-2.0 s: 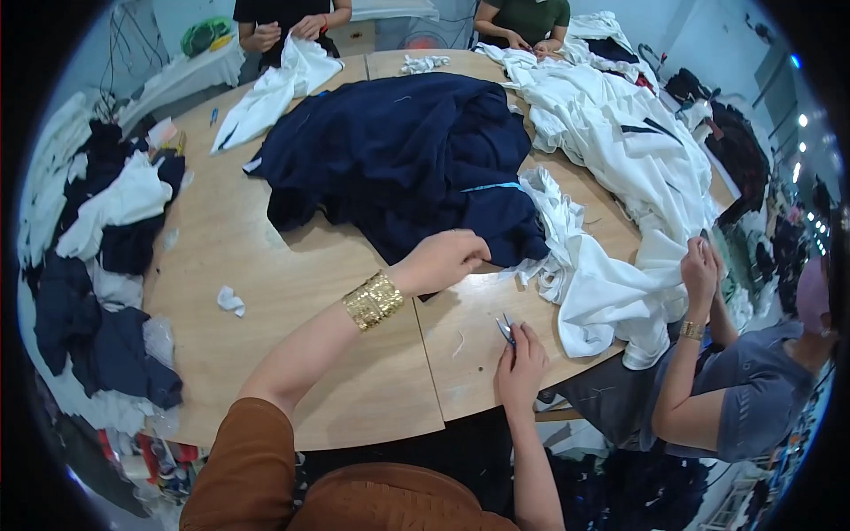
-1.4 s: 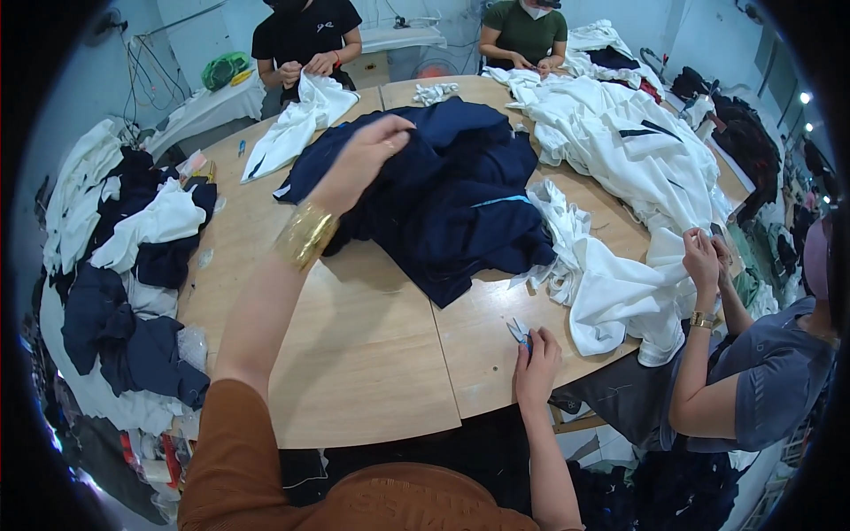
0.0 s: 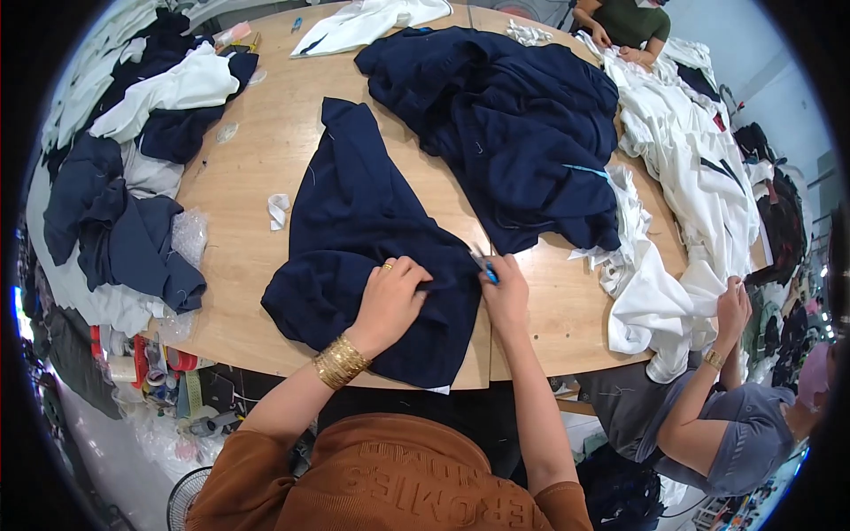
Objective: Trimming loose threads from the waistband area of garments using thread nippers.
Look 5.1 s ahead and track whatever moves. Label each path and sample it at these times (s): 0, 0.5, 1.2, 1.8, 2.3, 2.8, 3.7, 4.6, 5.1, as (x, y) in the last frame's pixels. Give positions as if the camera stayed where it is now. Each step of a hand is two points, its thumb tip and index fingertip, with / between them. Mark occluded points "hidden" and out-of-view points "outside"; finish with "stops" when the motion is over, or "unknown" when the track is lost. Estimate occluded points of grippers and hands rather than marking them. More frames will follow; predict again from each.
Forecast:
navy pants with white trim: (372, 252) (394, 268) (392, 261) (377, 262) stops
blue-handled thread nippers: (486, 267) (555, 297) (532, 311) (527, 333) (493, 369) (483, 368) (481, 370) (513, 364) (534, 352)
left hand: (426, 291)/(424, 268) (392, 284)/(402, 288) (460, 322)/(463, 295) (453, 344)/(459, 315) (456, 346)/(461, 317) (460, 348)/(462, 317) (463, 346)/(465, 315) (463, 347)/(464, 317) (327, 229)/(314, 198)
right hand: (479, 277)/(485, 257) (529, 301)/(529, 297) (502, 314)/(496, 315) (491, 344)/(490, 324) (482, 378)/(495, 356) (477, 376)/(489, 355) (477, 379)/(489, 357) (486, 366)/(503, 337) (515, 341)/(519, 330)

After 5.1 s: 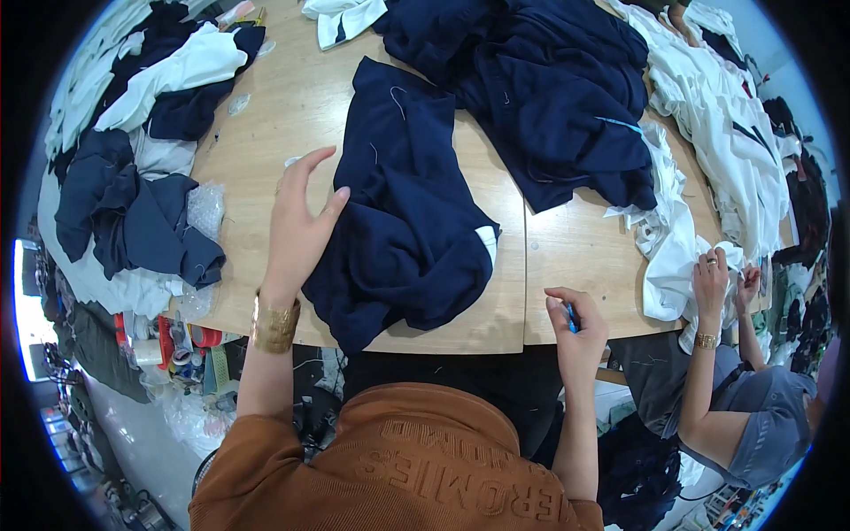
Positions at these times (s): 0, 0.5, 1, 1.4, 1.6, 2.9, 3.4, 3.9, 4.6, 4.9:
blue-handled thread nippers: (570, 316) (500, 270) (528, 318) (526, 353) (511, 366) (517, 337) (520, 333) (548, 327) (548, 297) (515, 274)
left hand: (346, 185)/(331, 153) (465, 288)/(480, 283) (423, 266)/(466, 265) (439, 292)/(466, 272) (453, 311)/(454, 277) (481, 334)/(479, 296) (485, 330)/(483, 294) (480, 337)/(478, 292) (296, 279)/(296, 269) (327, 275)/(317, 279)
right hand: (550, 304)/(554, 292) (485, 272)/(486, 255) (515, 306)/(511, 288) (513, 329)/(512, 313) (510, 347)/(494, 323) (496, 342)/(521, 322) (500, 336)/(522, 326) (520, 339)/(525, 316) (531, 288)/(535, 265) (509, 276)/(507, 257)

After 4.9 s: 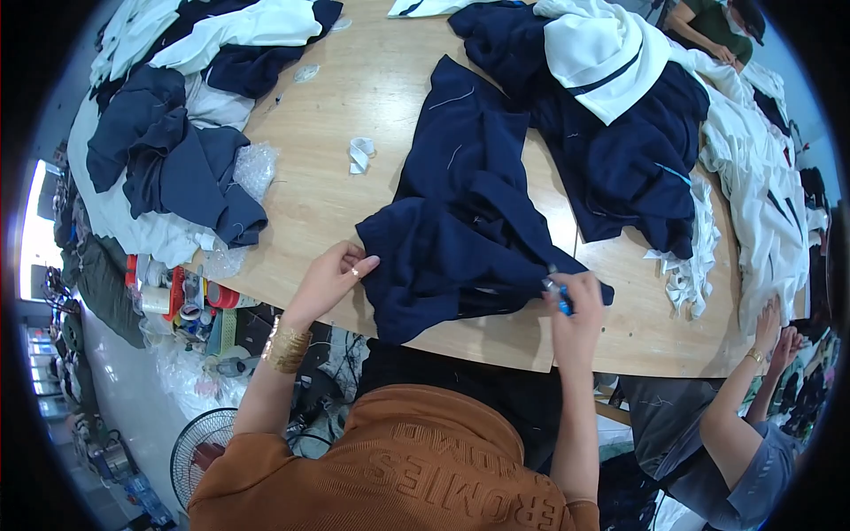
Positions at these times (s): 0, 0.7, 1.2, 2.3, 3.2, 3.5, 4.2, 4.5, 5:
navy pants with white trim: (465, 226) (530, 263) (527, 260) (513, 248) (511, 238) (520, 237) (524, 251) (521, 270) (511, 288)
blue-handled thread nippers: (559, 295) (718, 355) (710, 343) (599, 310) (601, 314) (605, 310) (615, 326) (599, 310) (614, 386)
left hand: (373, 261)/(360, 263) (357, 174)/(360, 178) (406, 188)/(408, 194) (500, 315)/(517, 287) (434, 198)/(437, 200) (450, 205)/(459, 198) (481, 290)/(494, 264) (492, 315)/(502, 287) (408, 321)/(420, 290)
right hand: (553, 296)/(555, 278) (696, 336)/(701, 336) (691, 323)/(694, 324) (594, 311)/(604, 285) (597, 316)/(603, 289) (601, 318)/(608, 287) (611, 310)/(616, 299) (590, 296)/(605, 269) (586, 390)/(590, 386)

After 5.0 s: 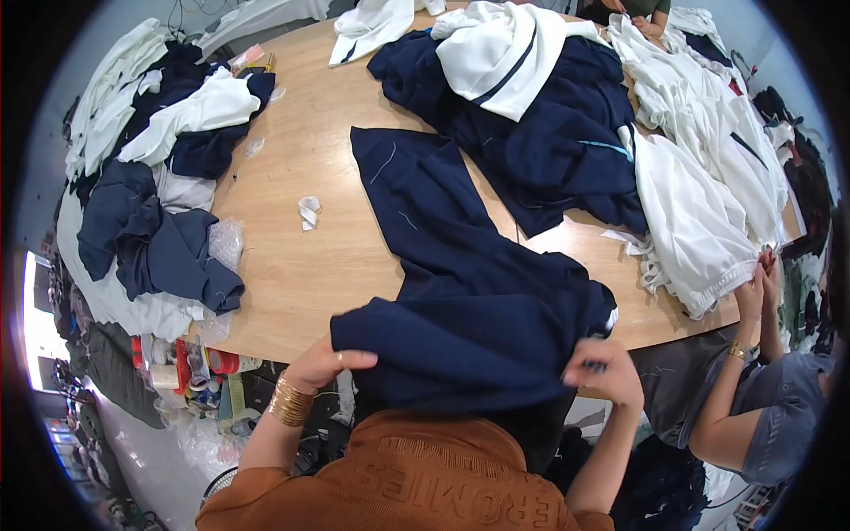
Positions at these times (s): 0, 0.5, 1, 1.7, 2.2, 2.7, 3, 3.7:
navy pants with white trim: (465, 299) (474, 298) (512, 303) (500, 282) (486, 286) (483, 302) (489, 310) (467, 308)
blue-handled thread nippers: (592, 366) (604, 274) (639, 297) (600, 339) (641, 404) (581, 352) (597, 362) (604, 331)
left hand: (368, 347)/(379, 318) (347, 340)/(350, 331) (500, 292)/(510, 272) (521, 318)/(518, 303) (505, 357)/(508, 350) (492, 207)/(486, 201) (453, 264)/(449, 260) (378, 260)/(386, 258)
right hand: (563, 378)/(567, 372) (584, 267)/(589, 259) (618, 288)/(614, 292) (562, 338)/(573, 334) (628, 410)/(621, 393) (578, 356)/(580, 334) (588, 362)/(592, 348) (600, 329)/(605, 320)

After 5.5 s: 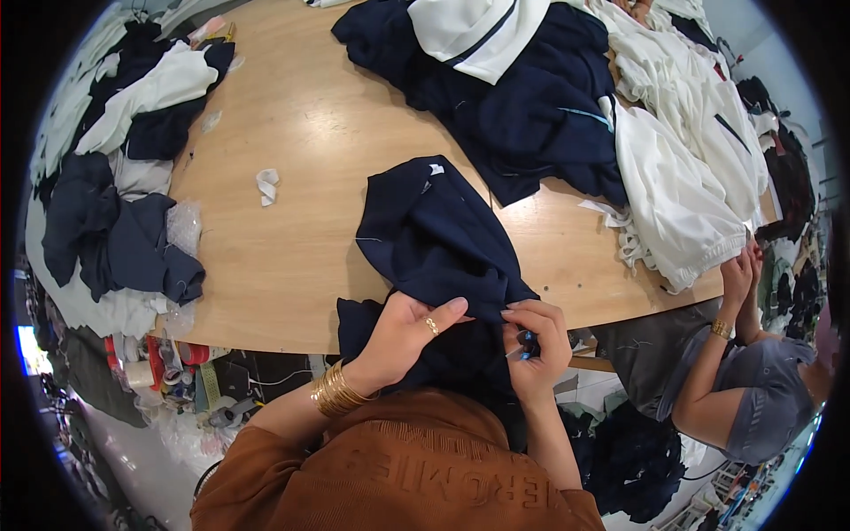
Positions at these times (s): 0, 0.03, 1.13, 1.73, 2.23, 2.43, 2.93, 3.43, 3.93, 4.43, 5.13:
navy pants with white trim: (445, 279) (444, 279) (442, 279) (442, 277) (468, 274) (470, 261) (456, 265) (440, 272) stops
blue-handled thread nippers: (527, 345) (527, 345) (521, 315) (526, 322) (470, 325) (478, 317) (466, 318) (545, 324) (517, 314) (512, 313) (540, 316)
left hand: (457, 295)/(474, 286) (457, 295)/(474, 286) (467, 316)/(475, 310) (467, 317)/(475, 309) (432, 303)/(435, 300) (432, 289)/(426, 288) (425, 292)/(416, 315) (455, 294)/(473, 310) (459, 292)/(477, 308) (464, 299)/(478, 315) (469, 315)/(473, 311)
right hand: (507, 323)/(509, 312) (506, 323)/(509, 312) (503, 322)/(525, 281) (500, 332)/(523, 285) (469, 312)/(476, 286) (482, 303)/(491, 280) (478, 311)/(484, 295) (508, 312)/(521, 296) (498, 322)/(522, 302) (495, 322)/(517, 307) (502, 321)/(522, 281)

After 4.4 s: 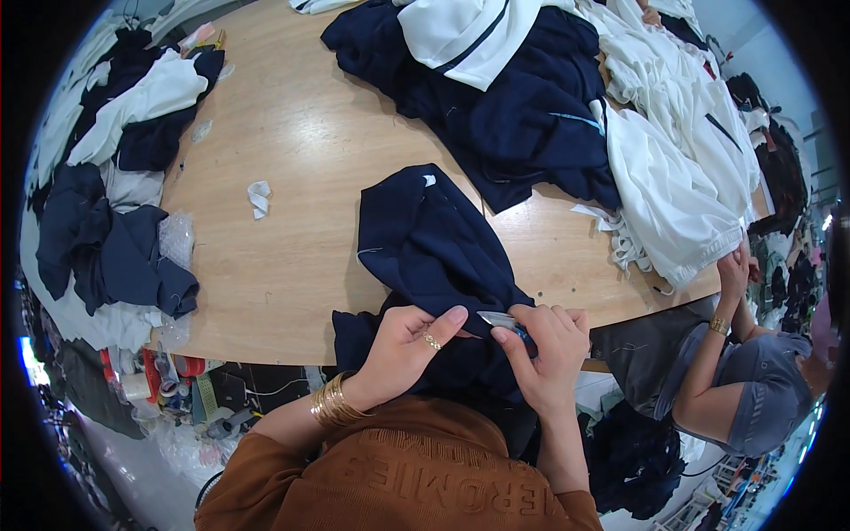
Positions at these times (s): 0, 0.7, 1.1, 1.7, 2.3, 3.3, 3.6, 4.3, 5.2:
navy pants with white trim: (438, 283) (439, 284) (440, 289) (428, 298) (461, 309) (478, 327) (484, 315) stops
blue-handled thread nippers: (507, 323) (536, 325) (507, 341) (511, 271) (611, 285) (577, 283) (574, 326) (556, 322) (560, 324)
left hand: (460, 311)/(474, 326) (465, 326)/(469, 321) (442, 340)/(441, 337) (392, 202)/(393, 198) (395, 222)/(411, 232) (501, 281)/(512, 290) (513, 287)/(523, 277) (533, 305)/(535, 277) (529, 306)/(530, 277)
right hand: (491, 332)/(513, 316) (498, 331)/(517, 290) (487, 337)/(494, 326) (493, 258)/(496, 263) (589, 267)/(590, 266) (555, 275)/(559, 260) (545, 316)/(559, 296) (539, 322)/(564, 314) (546, 322)/(562, 318)

